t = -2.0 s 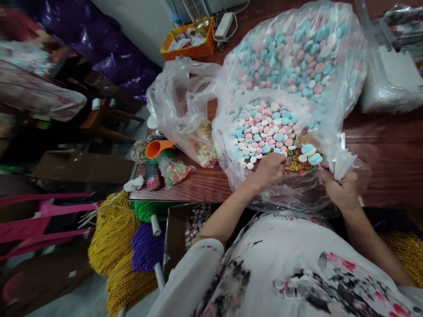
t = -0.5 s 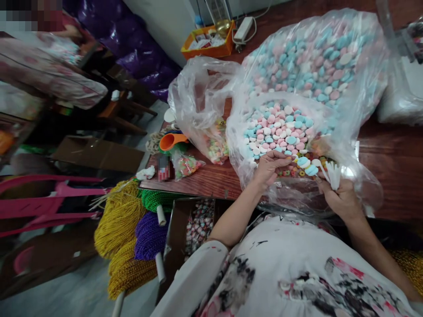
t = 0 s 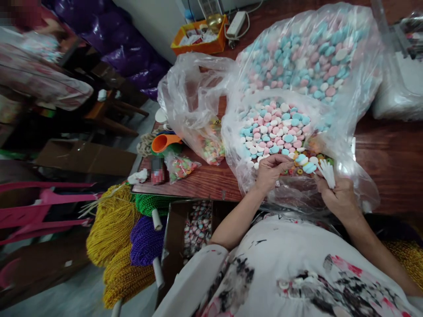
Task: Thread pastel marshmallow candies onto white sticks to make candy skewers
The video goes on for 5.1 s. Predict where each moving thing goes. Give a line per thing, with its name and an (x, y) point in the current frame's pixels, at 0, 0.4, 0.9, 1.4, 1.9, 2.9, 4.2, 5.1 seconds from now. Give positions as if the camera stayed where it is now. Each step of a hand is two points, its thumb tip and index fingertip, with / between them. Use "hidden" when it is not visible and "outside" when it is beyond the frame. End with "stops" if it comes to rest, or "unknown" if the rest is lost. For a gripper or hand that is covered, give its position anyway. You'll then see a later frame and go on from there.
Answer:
bundle of white sticks: (328, 173) (329, 177) (320, 182) (355, 171) (333, 181) (348, 172) (333, 181) (326, 191)
skewer with blue marshmallows: (309, 166) (308, 168) (317, 169) (328, 163) (313, 175) (325, 167) (314, 175) (306, 180)
left hand: (298, 164)/(290, 163) (299, 158)/(297, 154) (321, 164)/(320, 162) (297, 178)/(304, 177) (297, 163)/(296, 161) (280, 153)/(283, 149) (293, 167)/(280, 165) (286, 169)/(281, 158)
right hand: (315, 179)/(309, 176) (314, 179)/(313, 186) (311, 183)/(308, 188) (333, 173)/(331, 180) (318, 186)/(318, 189) (325, 178)/(326, 181) (319, 184)/(319, 190) (314, 191)/(312, 196)

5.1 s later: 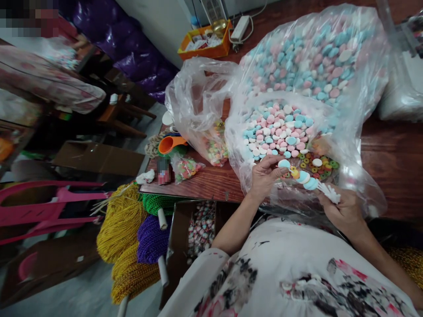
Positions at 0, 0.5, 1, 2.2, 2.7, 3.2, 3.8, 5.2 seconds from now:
bundle of white sticks: (330, 194) (327, 193) (319, 193) (297, 192) (305, 180) (313, 167) (328, 161) (313, 175)
skewer with blue marshmallows: (309, 182) (308, 182) (304, 183) (300, 174) (344, 169) (418, 161) stops
white skewer stick: hidden hidden hidden hidden hidden (300, 160) (300, 158) (290, 168)
blue marshmallow: (284, 165) (284, 166) (289, 168) (299, 159) (341, 155) (408, 149) stops
pink marshmallow: hidden hidden hidden hidden hidden hidden (252, 128) (274, 156)
left hand: (289, 171)/(284, 160) (288, 173)/(284, 161) (287, 175)/(295, 171) unknown
right hand: (318, 194)/(316, 198) (317, 194)/(311, 195) (316, 196)/(307, 196) (311, 196)/(298, 191) unknown

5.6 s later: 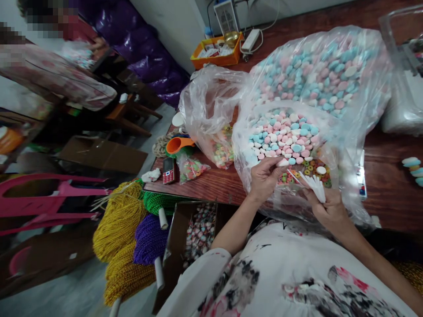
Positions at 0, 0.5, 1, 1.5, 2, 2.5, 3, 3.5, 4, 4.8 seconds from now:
bundle of white sticks: (316, 187) (327, 183) (380, 161) (349, 175) (354, 178) (350, 180) (344, 187) (318, 188) (334, 185) (364, 182)
white skewer stick: (295, 177) (300, 175) (345, 166) (317, 173) (322, 174) (320, 176) (314, 180) (305, 180) (306, 181) (327, 173)
pink marshmallow: (283, 163) (293, 165) (344, 163) (321, 178) (327, 179) (325, 181) (319, 185) (310, 184) (311, 184) (329, 177)
orange candy ring: hidden hidden hidden hidden hidden hidden (299, 167) (298, 170) (307, 181) (326, 173)
left hand: (289, 169)/(284, 159) (296, 171)/(295, 162) (299, 171)/(299, 171) (295, 174)/(296, 170) (288, 167)/(288, 168) (294, 171)/(296, 169) (299, 170)/(298, 165) (296, 175)/(296, 172) (311, 186)/(305, 163) (264, 147)/(265, 142)
right hand: (306, 193)/(296, 184) (304, 188)/(299, 183) (335, 171)/(341, 178) (323, 184)/(324, 193) (329, 187)/(327, 192) (327, 189)/(324, 192) (323, 193)/(319, 193) (316, 193)/(310, 193) (311, 191)/(311, 196) (327, 184)/(327, 190)

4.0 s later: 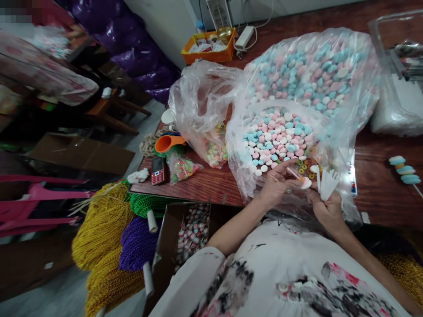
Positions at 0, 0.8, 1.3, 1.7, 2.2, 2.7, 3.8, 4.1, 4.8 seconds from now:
bundle of white sticks: (328, 184) (356, 180) (336, 186) (330, 187) (319, 188) (317, 186) (326, 186) stops
white skewer stick: (301, 180) (321, 172) (308, 178) (304, 179) (294, 181) (297, 180) (297, 180) (298, 178) (298, 174)
pink marshmallow: (305, 183) (323, 176) (311, 181) (307, 183) (298, 185) (301, 184) (302, 183) (303, 183) (301, 178)
blue and white marshmallow: hidden hidden hidden hidden (277, 166) (282, 165) (279, 159) (285, 162) (287, 160)
orange candy ring: (302, 180) (320, 172) (307, 177) (303, 179) (293, 181) (297, 181) (296, 179) (297, 178) (295, 172)
left hand: (306, 185)/(300, 163) (259, 146)/(261, 141) (270, 180)/(273, 175) (268, 173)/(269, 171) (280, 170)/(280, 162) (286, 170)/(278, 158) (282, 164)/(273, 154) (289, 169)/(283, 161) (290, 167)/(287, 155)
right hand: (306, 190)/(305, 195) (321, 183)/(321, 188) (311, 189)/(311, 192) (308, 191)/(306, 192) (301, 193)/(298, 194) (304, 192)/(301, 194) (306, 193)/(301, 187) (306, 191)/(301, 189) (304, 187)/(301, 188)

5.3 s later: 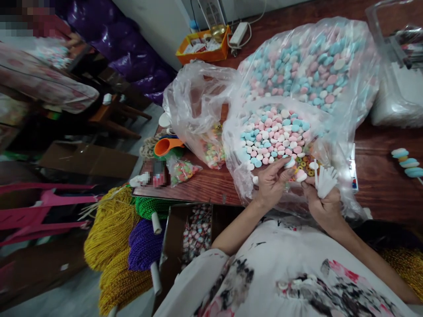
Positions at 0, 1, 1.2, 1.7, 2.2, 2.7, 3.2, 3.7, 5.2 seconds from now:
bundle of white sticks: (326, 181) (354, 182) (351, 182) (328, 190) (318, 187) (328, 190) (343, 184) (325, 194) (320, 193)
white skewer stick: (298, 173) (319, 175) (315, 174) (304, 182) (298, 183) (298, 183) (310, 179) (300, 185) (296, 186)
pink marshmallow: (301, 176) (323, 179) (319, 179) (309, 185) (303, 185) (302, 186) (314, 183) (305, 189) (301, 189)
blue and white marshmallow: (290, 164) (314, 169) (311, 169) (299, 178) (293, 179) (293, 180) (305, 175) (295, 182) (292, 182)
orange candy ring: (297, 173) (319, 175) (316, 175) (305, 183) (298, 183) (298, 183) (310, 180) (301, 186) (297, 186)
green candy ring: hidden hidden hidden hidden (283, 175) (287, 176) (301, 170) (290, 179) (288, 178)
left hand: (292, 171)/(291, 159) (262, 179)/(266, 180) (274, 178)/(277, 179) (280, 181)/(280, 181) (281, 175)/(279, 175) (281, 172)/(275, 171) (259, 175)/(264, 172) (275, 180)/(277, 181) (284, 180)/(275, 171)
right hand: (304, 185)/(302, 187) (325, 187)/(322, 189) (323, 187)/(320, 191) (317, 195)/(312, 195) (314, 196)/(303, 189) (308, 194)/(305, 197) (318, 190)/(315, 191) (314, 198)/(308, 199) (308, 198)/(306, 204)

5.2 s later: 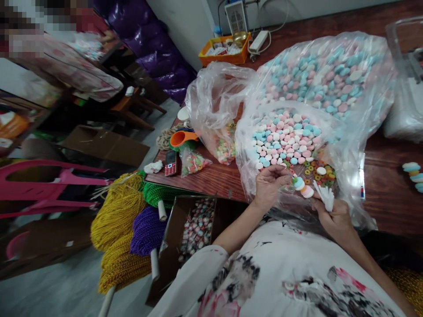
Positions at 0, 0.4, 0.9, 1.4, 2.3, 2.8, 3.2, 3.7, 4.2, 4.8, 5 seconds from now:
bundle of white sticks: (327, 197) (329, 205) (326, 205) (354, 188) (336, 199) (329, 194) (329, 196) (329, 197) (321, 199) (313, 200) (313, 201)
white skewer stick: (303, 188) (306, 186) (305, 191) (324, 178) (314, 183) (312, 182) (313, 183) (314, 185) (307, 186) (302, 187) (302, 187)
pink marshmallow: (307, 191) (310, 189) (309, 193) (329, 183) (318, 187) (317, 185) (317, 186) (318, 188) (312, 189) (306, 190) (306, 190)
blue and white marshmallow: (299, 183) (301, 182) (302, 189) (320, 174) (309, 180) (308, 178) (308, 180) (310, 182) (303, 183) (298, 185) (297, 185)
orange candy ring: (303, 188) (306, 186) (306, 192) (324, 179) (314, 184) (312, 182) (313, 183) (314, 185) (307, 186) (302, 187) (302, 187)
green candy ring: (295, 180) (301, 177) (309, 174) (317, 170) (305, 177) (304, 176) (304, 176) (305, 178) (298, 179) (294, 181) (293, 181)
left hand: (293, 178)/(284, 170) (298, 178)/(297, 175) (301, 192)/(296, 184) (286, 169)/(285, 168) (280, 169)/(281, 171) (279, 175)/(290, 172) (283, 175)/(287, 177) (290, 172)/(289, 166) (288, 176)/(284, 166) stops
right hand: (314, 201)/(311, 206) (322, 205)/(310, 194) (318, 206)/(307, 198) (331, 194)/(327, 193) (325, 197)/(319, 195) (325, 196)/(319, 195) (325, 197)/(318, 194) (328, 200)/(319, 192) (325, 205)/(312, 192) (321, 205)/(307, 194) (320, 206)/(305, 193)

